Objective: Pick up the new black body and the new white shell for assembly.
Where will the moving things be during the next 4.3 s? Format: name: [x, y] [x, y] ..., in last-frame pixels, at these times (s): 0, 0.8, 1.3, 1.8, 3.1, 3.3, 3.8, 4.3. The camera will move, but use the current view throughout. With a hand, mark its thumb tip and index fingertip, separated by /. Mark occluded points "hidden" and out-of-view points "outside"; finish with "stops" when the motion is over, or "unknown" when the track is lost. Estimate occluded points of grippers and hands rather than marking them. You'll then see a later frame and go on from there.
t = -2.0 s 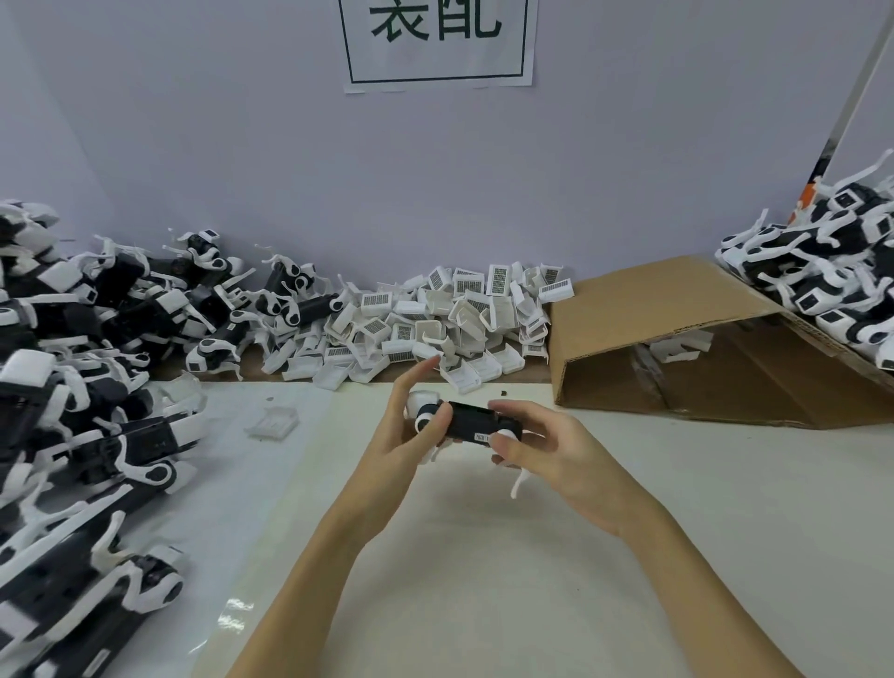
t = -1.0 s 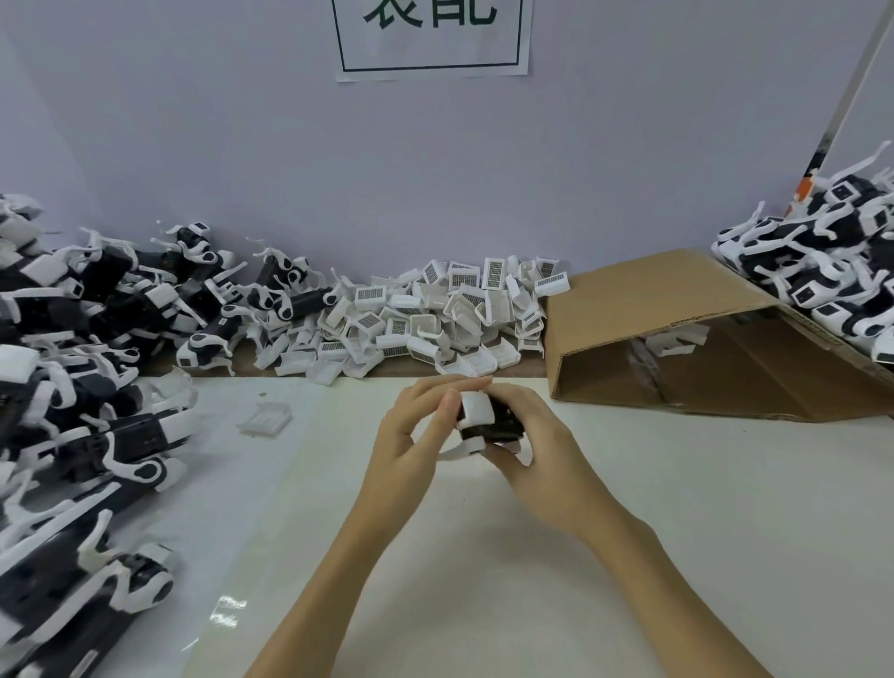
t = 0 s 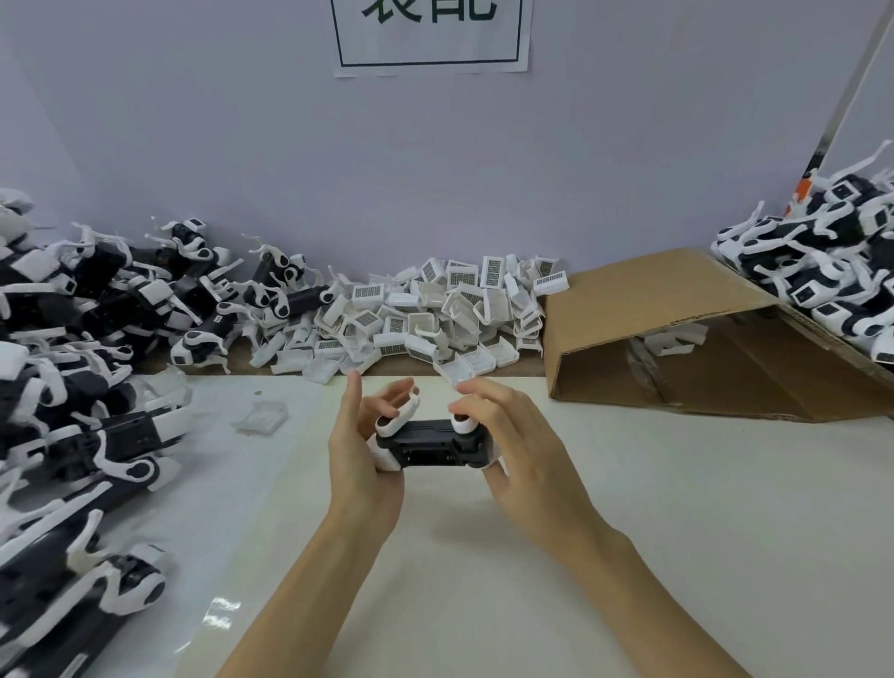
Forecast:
black toy robot dog body with white legs: [433, 443] [439, 426] [383, 382] [389, 389] [439, 418] [440, 419] [455, 433] [469, 444]
white shell with barcode label: [455, 370] [455, 370] [455, 370] [472, 358] [509, 401] [528, 387] [514, 414] [476, 424]
left hand: [364, 371]/[393, 424] [387, 377]/[414, 425] [357, 367]/[374, 384] [367, 364]/[369, 372] [424, 381]/[426, 390] [428, 383]/[427, 392] [439, 381]/[443, 409] [454, 391]/[461, 418]
right hand: [483, 449]/[457, 405] [456, 428]/[458, 424] [458, 380]/[442, 391] [459, 395]/[448, 385] [516, 396]/[507, 396] [533, 379]/[514, 395] [531, 383]/[524, 383] [521, 408]/[496, 400]

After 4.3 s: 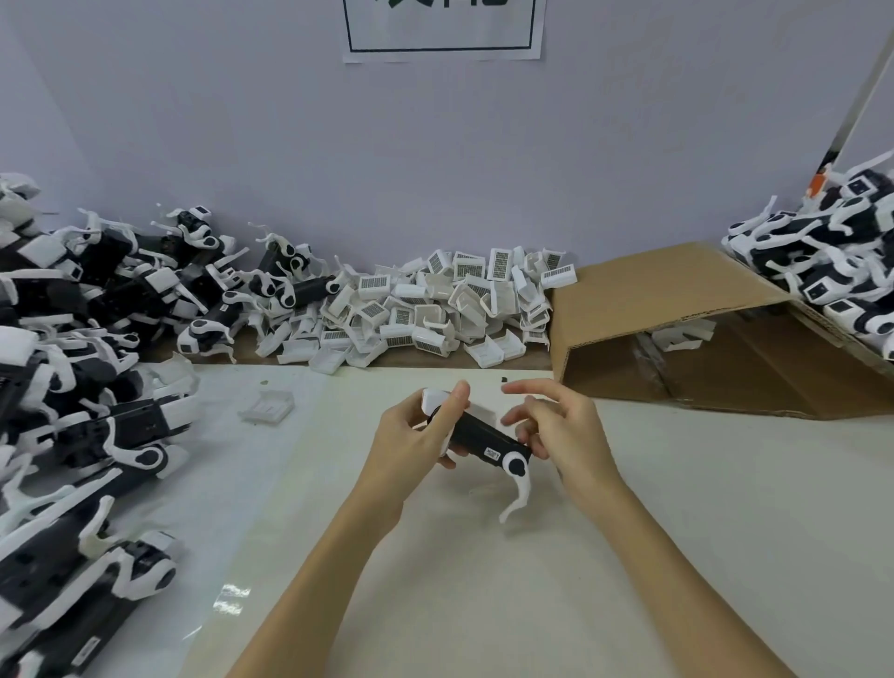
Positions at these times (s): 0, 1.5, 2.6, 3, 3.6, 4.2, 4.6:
black toy robot dog body with white legs: [478, 436] [450, 413] [459, 429] [457, 429] [473, 417] [455, 406] [464, 402]
white shell with barcode label: [483, 417] [489, 399] [467, 417] [464, 420] [482, 415] [470, 406] [477, 396]
left hand: [464, 383]/[469, 410] [446, 383]/[449, 387] [455, 385]/[463, 399] [454, 386]/[457, 411] [455, 396]/[460, 374] [455, 394]/[451, 391] [460, 396]/[458, 382]
right hand: [529, 401]/[504, 393] [466, 418]/[474, 361] [453, 447]/[470, 406] [463, 440]/[464, 403] [483, 420]/[483, 422] [466, 428]/[469, 370] [473, 427]/[475, 375]

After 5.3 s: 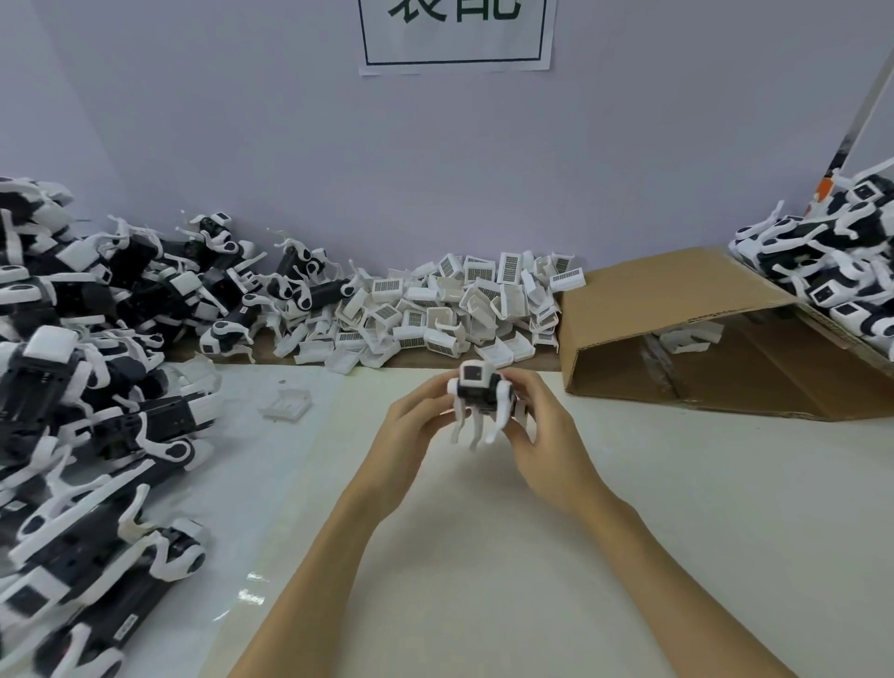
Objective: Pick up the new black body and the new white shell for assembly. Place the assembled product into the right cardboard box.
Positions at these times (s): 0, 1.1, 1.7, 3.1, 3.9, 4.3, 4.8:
black toy robot dog body with white legs: [483, 396] [470, 414] outside hidden hidden hidden hidden
black toy robot dog body with white legs: hidden hidden hidden [480, 351] [504, 386] stops
left hand: [448, 394]/[478, 378] [453, 391]/[456, 386] [415, 368]/[448, 396] [505, 358]/[485, 321] [479, 367]/[463, 355] [441, 350]/[475, 362] [487, 375]/[482, 355]
right hand: [499, 421]/[495, 377] [483, 431]/[489, 403] [650, 262]/[625, 275] [533, 394]/[528, 365] [544, 378]/[535, 380] [554, 421]/[540, 367] [533, 391]/[521, 374]

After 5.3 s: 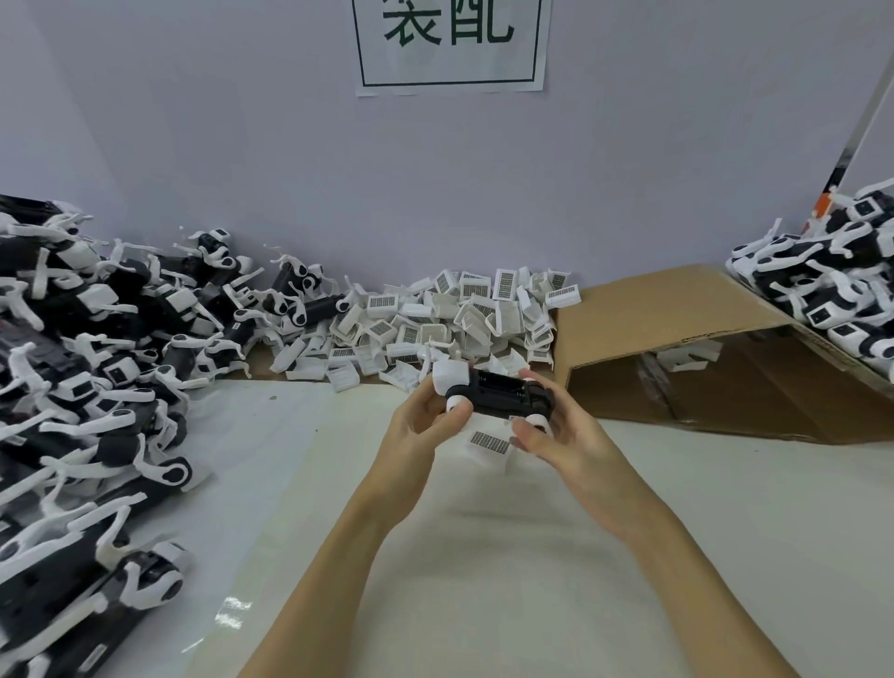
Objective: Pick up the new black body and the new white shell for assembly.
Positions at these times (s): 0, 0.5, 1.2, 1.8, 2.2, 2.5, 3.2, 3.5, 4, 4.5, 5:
black toy robot dog body with white legs: [496, 394] [491, 419] [488, 404] [525, 423] [526, 419] [486, 412] [474, 410] [426, 390] [436, 396] [479, 423] [488, 432]
white shell with barcode label: [489, 447] [489, 447] [489, 447] [489, 447] [489, 447] [489, 447] [489, 447] [489, 447] [526, 433] [560, 398] [495, 418]
left hand: [472, 397]/[478, 375] [446, 372]/[473, 398] [448, 380]/[458, 362] [484, 398]/[503, 388] [467, 387]/[480, 372] [503, 404]/[462, 387] [439, 373]/[462, 404] [388, 367]/[407, 392] [402, 376]/[416, 399] [455, 382]/[463, 405] [478, 396]/[480, 421]
right hand: [509, 425]/[515, 377] [517, 441]/[507, 389] [505, 424]/[509, 391] [537, 407]/[509, 437] [550, 397]/[528, 452] [534, 398]/[509, 440] [520, 399]/[519, 384] [493, 466]/[506, 417] [525, 417]/[512, 415] [552, 400]/[559, 395] [505, 434]/[493, 391]

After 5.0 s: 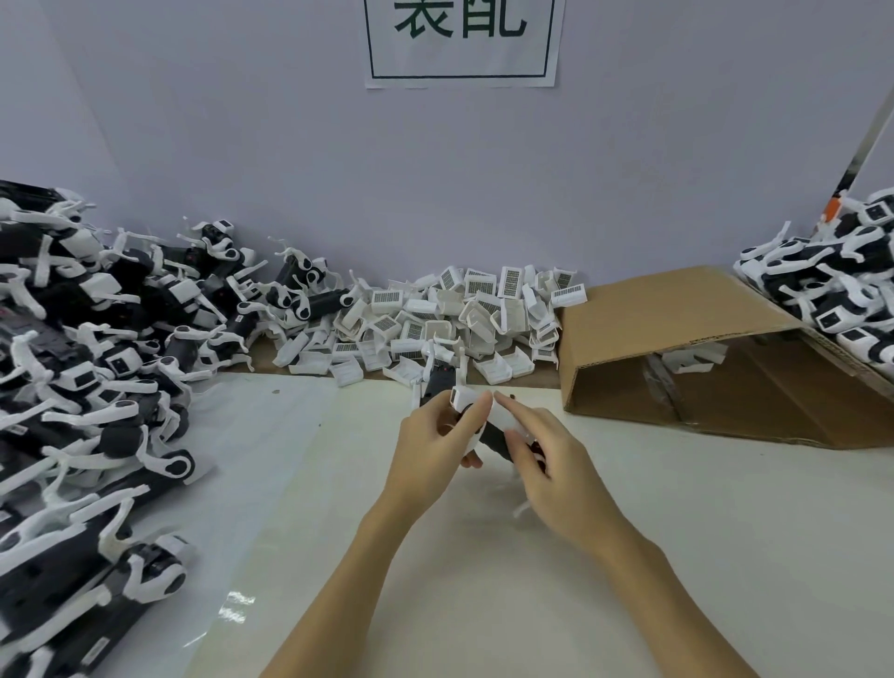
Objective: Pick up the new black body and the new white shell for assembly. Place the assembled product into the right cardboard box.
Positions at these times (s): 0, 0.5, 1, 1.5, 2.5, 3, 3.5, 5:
black toy robot dog body with white legs: [494, 431] [498, 431] [492, 425] [506, 428] [502, 423] [519, 405] [497, 427] hidden
left hand: [486, 394]/[487, 419] [482, 388]/[491, 412] [479, 386]/[483, 407] [507, 428]/[499, 392] [502, 413]/[493, 399] [481, 381]/[505, 390] [475, 379]/[499, 407] [458, 410]/[450, 389]
right hand: [511, 432]/[500, 389] [493, 450]/[503, 393] [495, 423]/[495, 386] [494, 437]/[514, 411] [498, 443]/[510, 395] [522, 428]/[520, 392] [507, 447]/[499, 400] [521, 431]/[501, 425]

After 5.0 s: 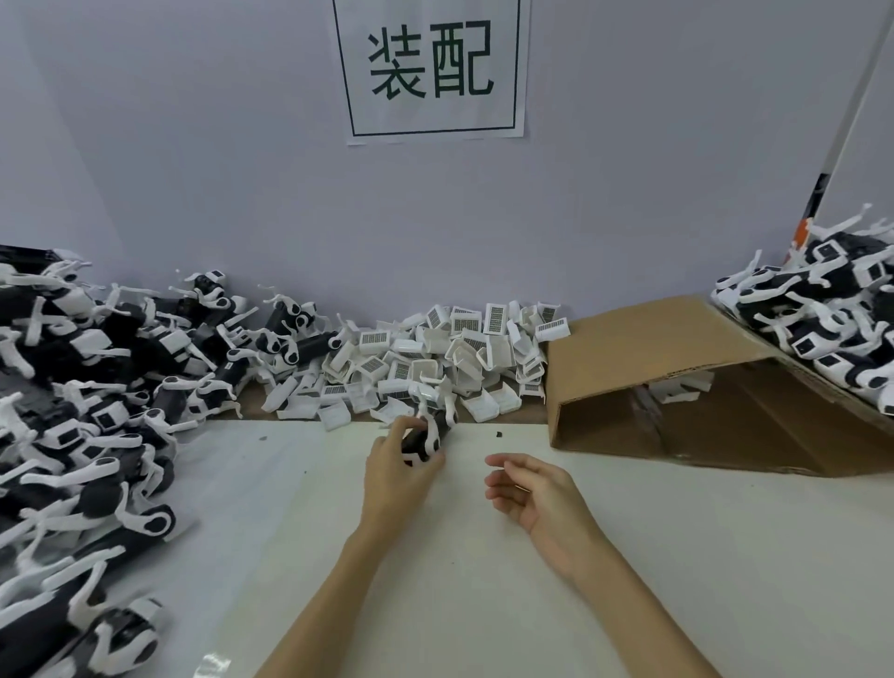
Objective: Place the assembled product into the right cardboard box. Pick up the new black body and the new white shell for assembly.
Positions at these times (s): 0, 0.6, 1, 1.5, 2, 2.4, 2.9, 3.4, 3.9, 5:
black toy robot dog body with white legs: [426, 436] [470, 455] [467, 456] [478, 456] [480, 452] [485, 449] [488, 462] [472, 467] [460, 467] [468, 467]
left hand: [443, 452]/[434, 430] [445, 438]/[448, 421] [444, 435]/[421, 409] [451, 433]/[456, 450] [440, 424]/[467, 451] [473, 466]/[448, 405] [448, 471]/[457, 425] [426, 425]/[458, 455] [422, 416]/[454, 422] [450, 502]/[454, 433]
right hand: [506, 471]/[486, 466] [512, 441]/[493, 451] [507, 443]/[493, 449] [517, 435]/[501, 443] [526, 432]/[527, 420] [528, 465]/[511, 450] [539, 431]/[515, 433] [475, 487]/[495, 425] [490, 456]/[465, 475] [490, 509]/[495, 439]

